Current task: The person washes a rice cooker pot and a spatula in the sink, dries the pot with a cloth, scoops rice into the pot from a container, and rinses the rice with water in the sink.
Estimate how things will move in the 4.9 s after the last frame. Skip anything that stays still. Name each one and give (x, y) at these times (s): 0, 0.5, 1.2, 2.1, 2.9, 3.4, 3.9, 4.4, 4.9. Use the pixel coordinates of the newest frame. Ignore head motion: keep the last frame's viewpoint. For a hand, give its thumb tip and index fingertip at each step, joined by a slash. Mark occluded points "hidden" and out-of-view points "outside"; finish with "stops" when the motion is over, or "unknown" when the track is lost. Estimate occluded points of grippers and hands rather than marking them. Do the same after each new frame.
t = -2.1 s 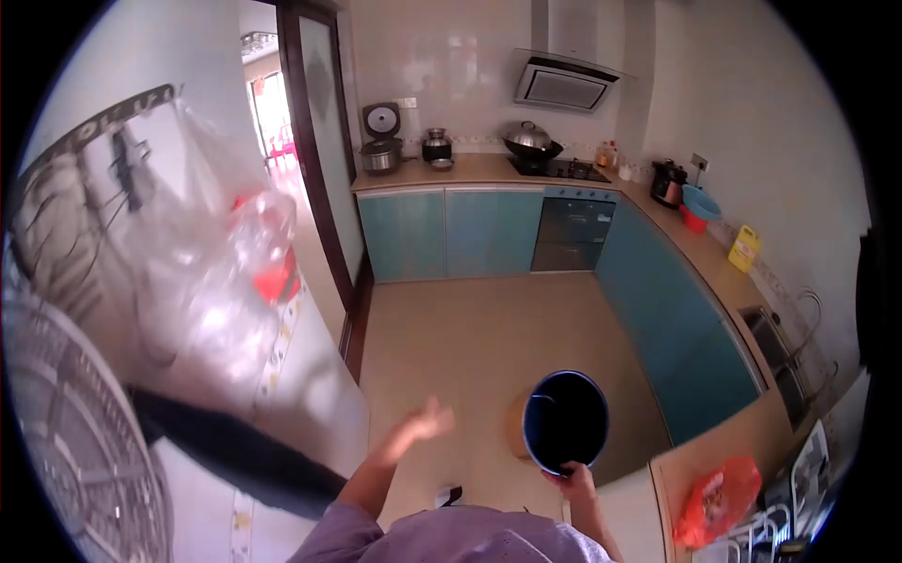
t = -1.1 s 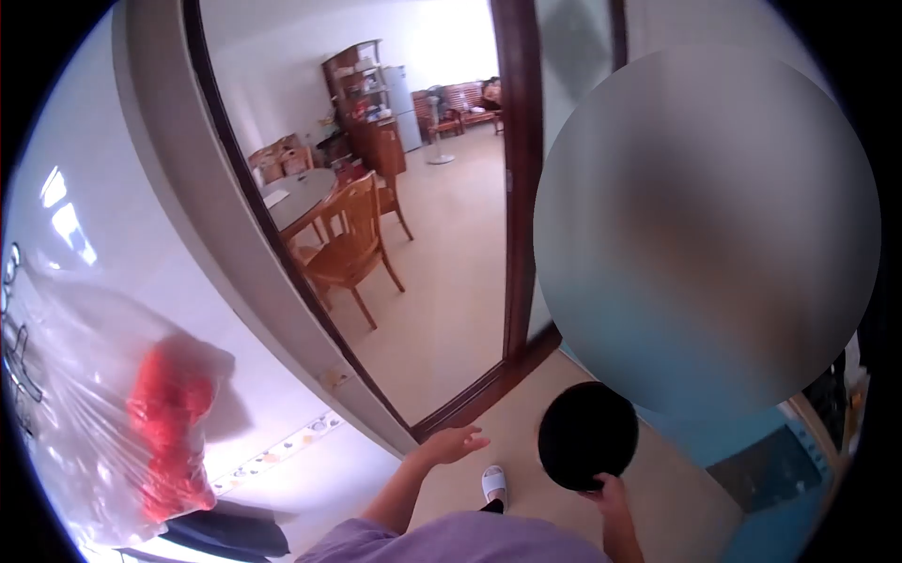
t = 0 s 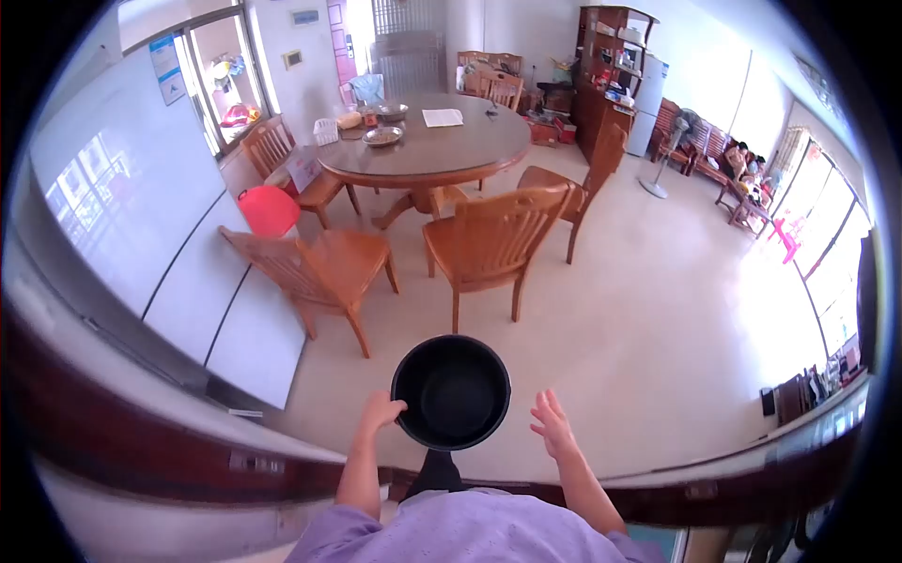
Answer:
gold rice cooker pot with black interior: (451, 393) (391, 326) (342, 327) (283, 347) (294, 312) (290, 276) (288, 231) (288, 209) (272, 166)
wooden slat-back dining chair: (486, 246) (483, 233) (522, 221) (488, 177) stops
wooden slat-back dining chair: (321, 274) (321, 274) (321, 274) (303, 257) (366, 210) (364, 204) (361, 193) (356, 185) (368, 160)
left hand: (403, 406)/(398, 410) (350, 333)/(345, 339) (321, 351)/(320, 362) (264, 371)/(262, 382) (269, 330)/(267, 341) (263, 287)/(259, 296) (264, 242)/(260, 249) (270, 227)/(271, 234) (268, 183)/(272, 185)
right hand: (541, 397)/(549, 392) (509, 194)/(504, 218) (570, 182)/(568, 184) (262, 249)/(255, 232) (383, 175)/(378, 173) (359, 185)/(373, 186) (358, 184)/(370, 183) (378, 159)/(386, 165) (370, 149)/(373, 151)

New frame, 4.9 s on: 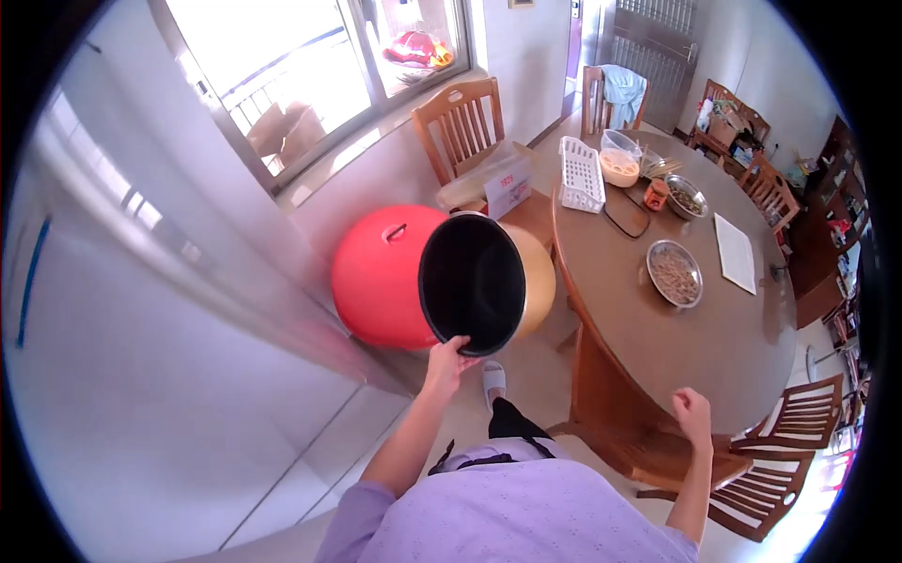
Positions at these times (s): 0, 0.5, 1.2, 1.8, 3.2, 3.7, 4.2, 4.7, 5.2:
gold rice cooker pot with black interior: (481, 283) (376, 165) (317, 173) (283, 71) (462, 84) (423, 137) (372, 153) (350, 194) (327, 175)
red domed mesh food cover: (390, 276) (390, 276) (413, 270) (413, 228) (694, 297) stops
round white plastic bin lid: hidden hidden hidden hidden (419, 271) (419, 271) (419, 271) (411, 270) (400, 250)
left hand: (463, 337)/(470, 337) (387, 209)/(391, 208) (329, 221)/(335, 216) (284, 137)/(297, 127) (430, 133)/(438, 132) (401, 177)/(406, 179) (371, 193)/(376, 195) (345, 220)/(345, 221) (329, 212)/(334, 214)
right hand: (678, 397)/(678, 398) (563, 299)/(565, 289) (392, 237)/(391, 235) (353, 200)/(353, 201) (746, 223)/(749, 222) (736, 249)/(737, 245) (508, 248)/(510, 239) (460, 295)/(470, 301) (448, 272)/(447, 281)

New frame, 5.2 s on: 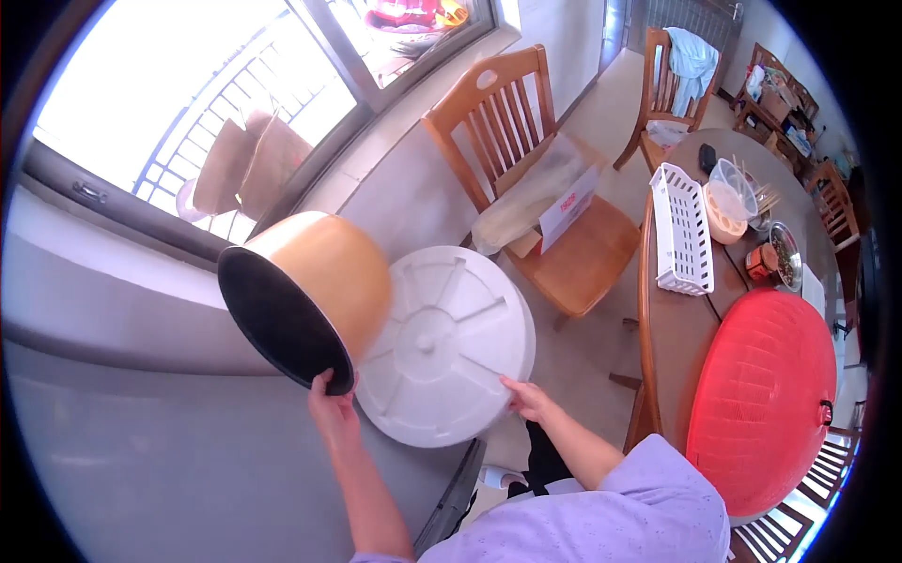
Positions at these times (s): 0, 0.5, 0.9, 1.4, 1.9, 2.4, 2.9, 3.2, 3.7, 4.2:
gold rice cooker pot with black interior: (303, 300) (296, 289) (303, 293) (261, 312) (367, 364) (379, 394) (386, 399) (388, 396) (404, 412) (406, 430)
round white plastic bin lid: (434, 346) (499, 345) (527, 310) (478, 113) (484, 65) (488, 80) (495, 90) stops
left hand: (323, 373)/(332, 369) (315, 369)/(326, 360) (321, 369)/(330, 363) (291, 380)/(293, 371) (380, 410)/(384, 413) (392, 435)/(394, 437) (397, 437)/(401, 439) (399, 432)/(403, 437) (407, 441)/(401, 445) (406, 453)/(401, 456)
right hand: (501, 384)/(499, 381) (568, 431)/(552, 414) (583, 417)/(569, 396) (545, 206)/(538, 192) (466, 60)/(472, 59) (459, 104)/(464, 101) (481, 131)/(478, 129) (468, 266)/(466, 258) (483, 359)/(479, 333) (468, 356)/(459, 336)

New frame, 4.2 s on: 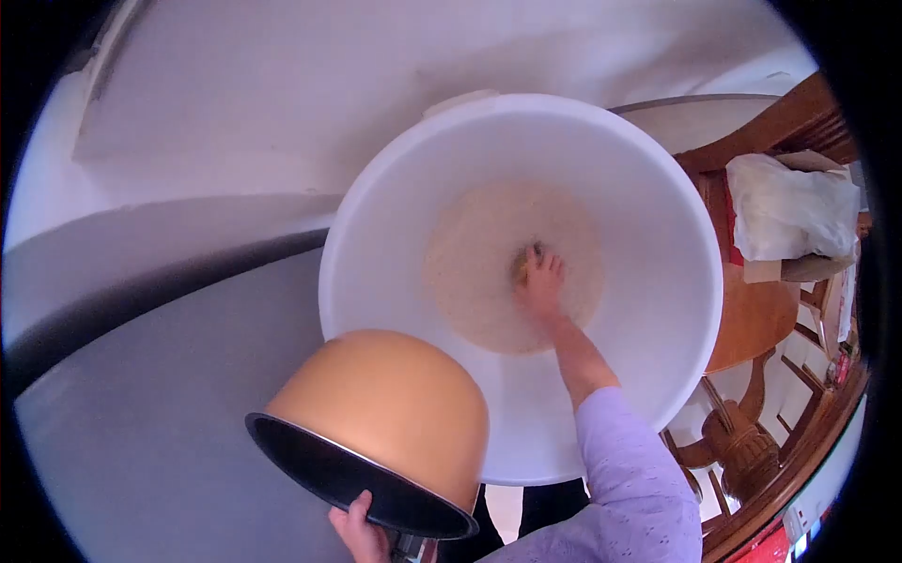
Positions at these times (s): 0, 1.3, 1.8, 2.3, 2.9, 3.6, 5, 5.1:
gold rice cooker pot with black interior: (374, 432) (356, 437) (414, 438) (455, 445) (451, 457) (417, 472) stops
small yellow tin can: (527, 263) (552, 339) outside (395, 557) outside (587, 318) (510, 340) (526, 346)
left hand: (362, 496)/(351, 486) (363, 510)/(361, 501) (387, 503)/(366, 477) (422, 510)/(404, 482) (421, 517)/(412, 493) (401, 535)/(381, 505) (401, 532)/(388, 508) (397, 531)/(395, 514)
right hand: (522, 286)/(530, 249) (578, 359)/(564, 291) outside/(600, 551) outside outside (575, 329)/(595, 298) (542, 362)/(497, 300) (561, 378)/(514, 296)

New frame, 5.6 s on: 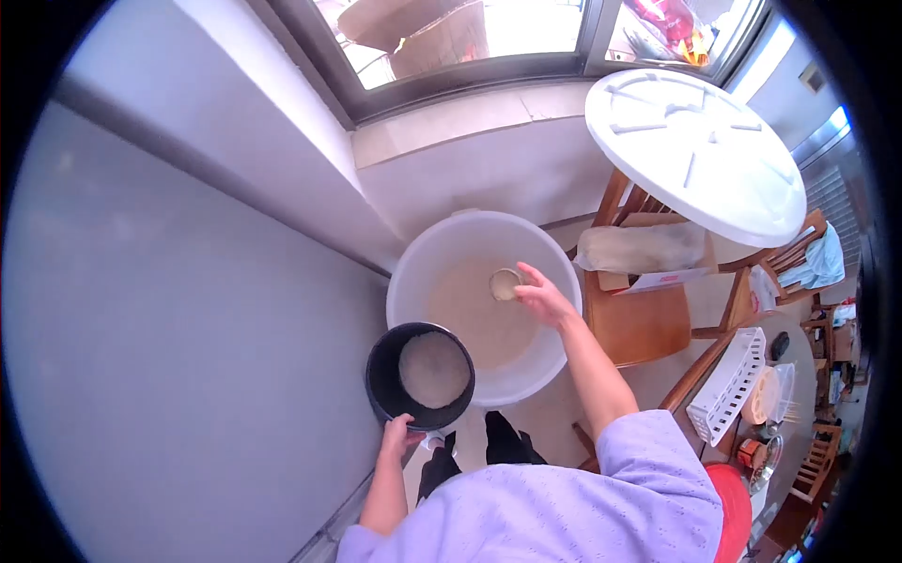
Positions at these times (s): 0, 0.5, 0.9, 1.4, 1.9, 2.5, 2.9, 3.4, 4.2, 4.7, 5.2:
gold rice cooker pot with black interior: (420, 376) (420, 373) (421, 373) (430, 366) (420, 358) (425, 354) (428, 352) (441, 350) (448, 358) (463, 348) (469, 339)
small yellow tin can: (507, 284) (548, 267) (542, 288) (535, 284) (563, 274) (566, 279) (541, 288) (486, 323) (501, 298) hidden hidden
right hand: (520, 292)/(519, 266) (537, 293)/(568, 239) (565, 292)/(548, 283) (546, 297)/(544, 273) (553, 299)/(589, 252) (572, 291)/(581, 264) (561, 300)/(546, 280) (493, 357)/(492, 297) (502, 316)/(515, 271) (463, 377)/(453, 367) (455, 378)/(447, 366)

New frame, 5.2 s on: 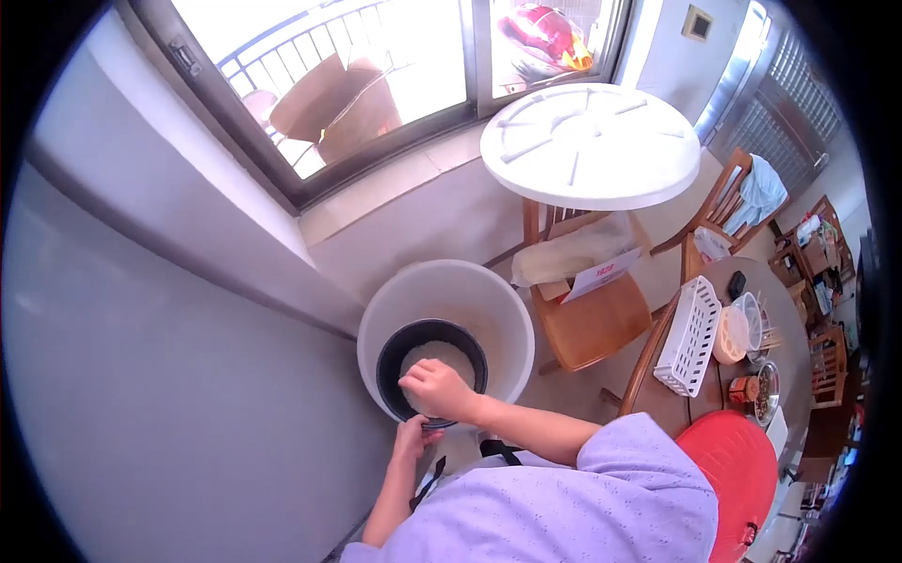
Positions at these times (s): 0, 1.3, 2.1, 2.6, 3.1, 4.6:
gold rice cooker pot with black interior: (431, 370) (435, 436) (474, 495) (473, 505) (454, 554) outside
round white plastic bin lid: (591, 144) (564, 194) (436, 349) (446, 384) (412, 509) hidden
left hand: (424, 417)/(433, 420) (421, 481)/(431, 484) (446, 522)/(450, 518) (442, 526)/(446, 518) outside outside
right hand: (418, 396)/(409, 387) (587, 296)/(598, 272) (460, 397)/(465, 384) (491, 428)/(494, 422) (519, 560)/(523, 541) outside

